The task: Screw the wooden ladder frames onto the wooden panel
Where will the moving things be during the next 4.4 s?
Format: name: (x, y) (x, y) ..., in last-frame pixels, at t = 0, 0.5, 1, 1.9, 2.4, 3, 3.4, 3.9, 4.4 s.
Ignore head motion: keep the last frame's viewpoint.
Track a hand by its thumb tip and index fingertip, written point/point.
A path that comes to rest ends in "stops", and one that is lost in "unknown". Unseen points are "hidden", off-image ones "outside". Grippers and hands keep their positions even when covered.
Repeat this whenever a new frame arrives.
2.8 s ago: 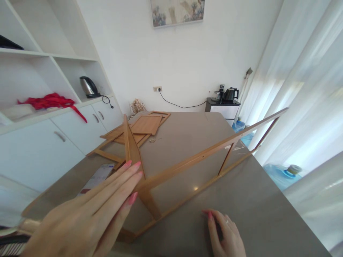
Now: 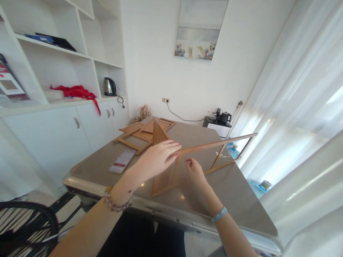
wooden ladder frame: (212, 146) (209, 145) (203, 146) (197, 146) (194, 145) (193, 146) (193, 146) (191, 147) (189, 152)
wooden panel: (160, 138) (161, 138) (160, 136) (157, 136) (157, 137) (157, 137) (157, 137) (155, 138) (153, 140)
left hand: (177, 155)/(182, 147) (175, 156)/(182, 146) (179, 161)/(182, 146) (173, 166)/(182, 148) (170, 160)/(181, 151) (170, 159)/(181, 151) (170, 159)/(180, 150) (168, 162)/(180, 152) (164, 167)/(178, 158)
right hand: (186, 164)/(185, 162) (195, 168)/(196, 163) (189, 170)/(189, 166) (181, 190)/(177, 187) (177, 196)/(173, 192) (174, 197)/(171, 192) (176, 199)/(175, 193) (172, 204)/(172, 198) (171, 207)/(169, 219)

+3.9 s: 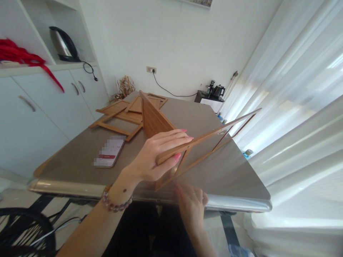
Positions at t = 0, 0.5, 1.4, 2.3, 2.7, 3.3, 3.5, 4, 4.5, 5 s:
wooden ladder frame: (210, 134) (211, 142) (210, 143) (208, 142) (210, 143) (211, 142) stops
wooden panel: (154, 123) (152, 128) stops
left hand: (178, 157)/(193, 141) (175, 166)/(193, 151) (173, 164)/(191, 151) stops
right hand: (178, 191)/(176, 184) (178, 195)/(176, 205) (176, 196)/(177, 205) (179, 200)/(176, 202) (180, 200)/(176, 199) (176, 199)/(172, 201) (175, 198)/(171, 200) (174, 201)/(175, 197) (176, 202)/(172, 199) (178, 198)/(173, 203)

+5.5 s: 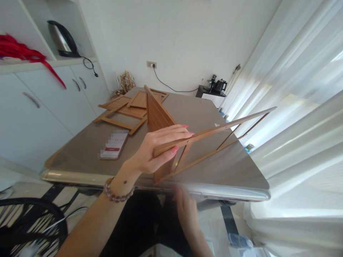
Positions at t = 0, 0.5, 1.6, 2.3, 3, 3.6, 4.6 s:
right hand: (179, 189)/(173, 195) (179, 185)/(170, 197) (173, 192)/(175, 188) (185, 180)/(170, 188) (179, 187)/(177, 189) (180, 184)/(171, 195) (184, 189)/(176, 197)

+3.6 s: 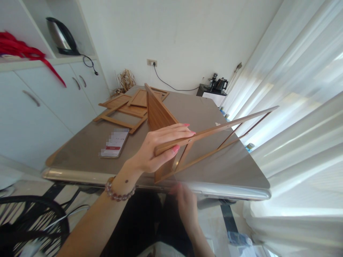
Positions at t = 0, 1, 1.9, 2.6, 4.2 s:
wooden panel: (159, 119) (158, 118) (164, 129) stops
small metal hex key: hidden (180, 184) (243, 150) hidden hidden
left hand: (178, 150)/(195, 138) (178, 149)/(195, 139) (160, 123)/(183, 117) outside/(218, 217) (132, 112)/(140, 119)
right hand: (181, 183)/(172, 194) (184, 188)/(176, 196) (240, 163)/(228, 162) unknown

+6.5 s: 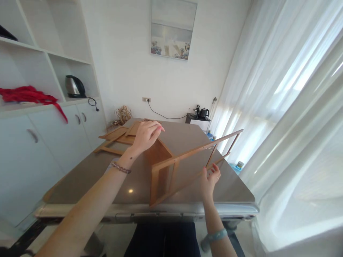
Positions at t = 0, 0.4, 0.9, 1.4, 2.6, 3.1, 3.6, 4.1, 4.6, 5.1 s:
wooden panel: (158, 153) (157, 155) (158, 158) (160, 156) (166, 157) (169, 158) (173, 156) (164, 149) stops
left hand: (161, 128)/(163, 133) (166, 136)/(164, 143) (168, 139)/(161, 146) (169, 139)/(161, 146) (181, 140)/(175, 145) (184, 139)/(178, 143) (188, 139)/(182, 142) (180, 134)/(183, 132) unknown
right hand: (203, 167)/(210, 164) (204, 156)/(214, 152) (207, 152)/(209, 150) (204, 151)/(207, 148) (202, 145)/(202, 142) (200, 142)/(201, 140) (199, 141)/(200, 139) (203, 143)/(207, 140) (224, 207)/(219, 199) (193, 218)/(186, 223)

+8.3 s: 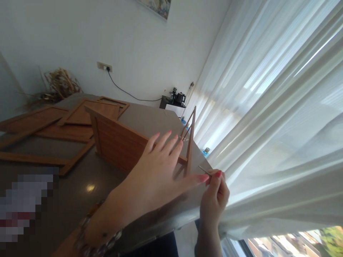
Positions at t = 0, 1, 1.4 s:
small metal hex key: (208, 174) (199, 169) (196, 168)
metal screw: (202, 169) (191, 166) (190, 165)
left hand: (204, 176)/(183, 141) (187, 171)/(177, 171) (185, 171)/(176, 171)
right hand: (217, 174)/(205, 182) (207, 168)/(200, 182) (205, 168)/(197, 180)

